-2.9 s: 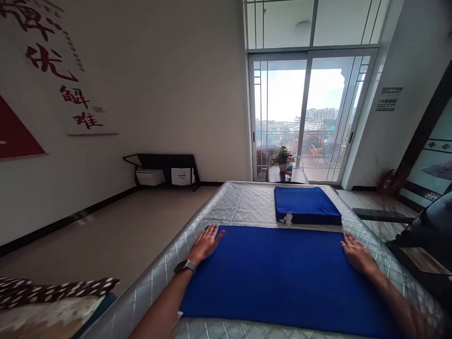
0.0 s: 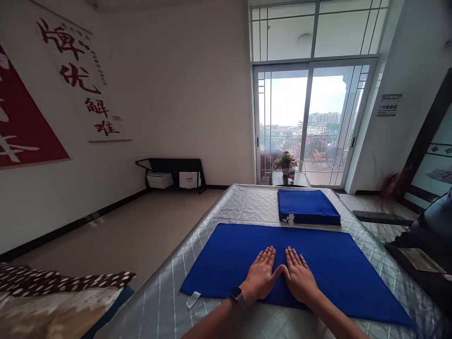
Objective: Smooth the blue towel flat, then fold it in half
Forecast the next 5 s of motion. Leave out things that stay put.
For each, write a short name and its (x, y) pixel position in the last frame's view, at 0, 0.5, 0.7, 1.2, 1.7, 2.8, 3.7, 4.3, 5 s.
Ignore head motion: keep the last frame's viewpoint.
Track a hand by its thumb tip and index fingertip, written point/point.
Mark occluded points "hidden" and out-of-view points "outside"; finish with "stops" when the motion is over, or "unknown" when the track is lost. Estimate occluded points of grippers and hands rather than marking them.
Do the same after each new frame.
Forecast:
right hand: (284, 267)/(285, 251) (371, 293)/(364, 272) (370, 289)/(365, 271) (291, 256)/(291, 244) (284, 256)/(287, 243) (351, 262)/(352, 249) (351, 262)/(350, 250) (309, 246)/(304, 242) (282, 238)/(281, 228)

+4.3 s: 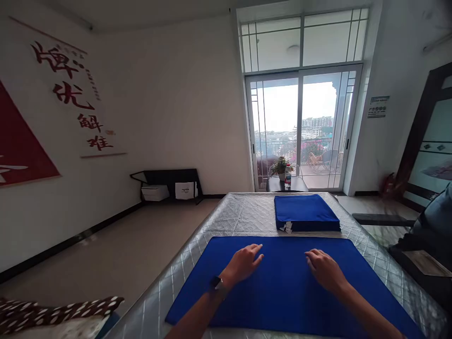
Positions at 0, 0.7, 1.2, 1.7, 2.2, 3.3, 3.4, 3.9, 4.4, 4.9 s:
left hand: (263, 255)/(264, 247) (282, 246)/(279, 238) (231, 243)/(225, 236) (225, 245)/(220, 236) (223, 245)/(218, 237) (250, 240)/(247, 232) (268, 243)/(265, 234) (282, 247)/(280, 237) (250, 244)/(248, 236) (222, 244)/(216, 237)
right hand: (309, 258)/(304, 253) (280, 250)/(279, 239) (339, 251)/(338, 240) (343, 251)/(345, 241) (343, 252)/(346, 242) unknown

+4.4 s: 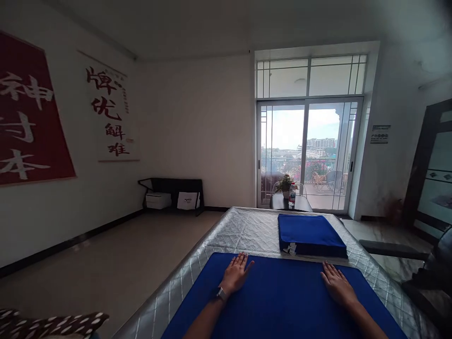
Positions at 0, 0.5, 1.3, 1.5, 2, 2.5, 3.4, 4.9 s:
left hand: (252, 265)/(250, 255) (223, 262)/(217, 254) (224, 261)/(217, 254) (223, 260)/(218, 252) (287, 277)/(284, 264) (284, 279)/(281, 266) (221, 273)/(217, 262) (272, 294)/(267, 278)
right hand: (323, 273)/(323, 263) (354, 283)/(355, 271) (355, 281)/(356, 270) (353, 279)/(355, 269) (283, 283)/(281, 267) (287, 291)/(288, 279) (359, 295)/(362, 280) (296, 298)/(299, 281)

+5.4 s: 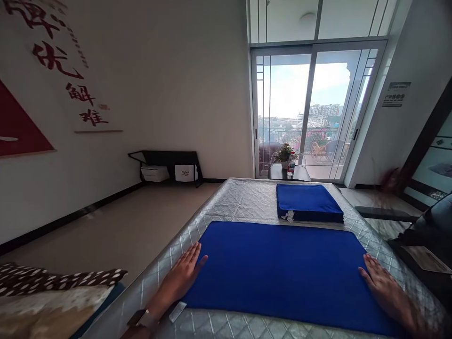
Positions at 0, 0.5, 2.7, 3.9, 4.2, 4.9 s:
left hand: (203, 261)/(200, 245) (205, 258)/(200, 244) (210, 271)/(207, 255) (240, 245)/(235, 233) (216, 244)/(210, 233) (236, 240)/(232, 227)
right hand: (363, 277)/(364, 260) (363, 275)/(362, 258) (357, 287)/(350, 267) (323, 259)/(325, 246) (358, 264)/(360, 252) (333, 253)/(332, 239)

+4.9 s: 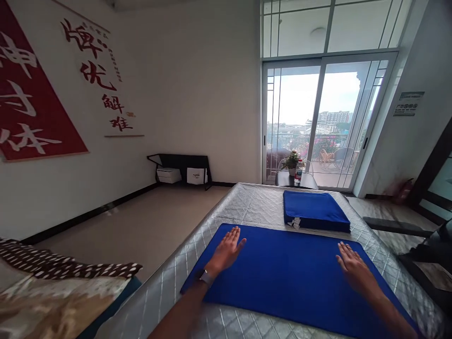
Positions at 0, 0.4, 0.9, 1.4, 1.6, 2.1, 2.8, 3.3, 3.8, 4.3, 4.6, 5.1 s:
left hand: (244, 242)/(240, 230) (293, 241)/(288, 232) (284, 241)/(280, 232) (233, 232)/(228, 224) (233, 232)/(229, 224) (227, 232)/(223, 225) (267, 236)/(266, 225) (290, 242)/(287, 233) (259, 236)/(257, 228) (233, 233)/(229, 225) stops
right hand: (338, 261)/(337, 248) (288, 245)/(287, 234) (296, 244)/(297, 235) (352, 252)/(356, 244) (352, 254)/(357, 245) (353, 255)/(358, 246) (303, 241)/(304, 231) (287, 245)/(285, 233) (321, 248)/(322, 239) (353, 254)/(357, 246) stops

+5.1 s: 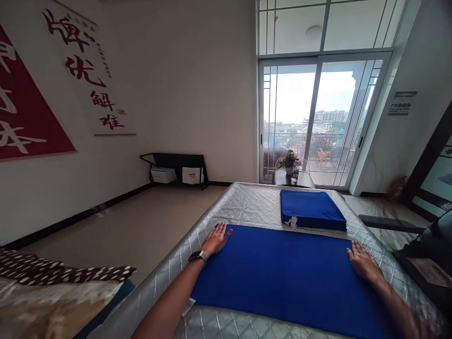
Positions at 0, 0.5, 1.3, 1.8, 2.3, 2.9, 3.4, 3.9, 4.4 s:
left hand: (229, 233)/(226, 225) (280, 243)/(277, 232) (257, 240)/(253, 231) (228, 236)/(224, 228) (239, 237)/(235, 228) (285, 258)/(281, 244) (258, 255)/(255, 242) (214, 259)/(209, 245) (249, 257)/(245, 241)
right hand: (351, 252)/(355, 244) (288, 244)/(289, 233) (320, 248)/(322, 240) (349, 255)/(353, 246) unknown

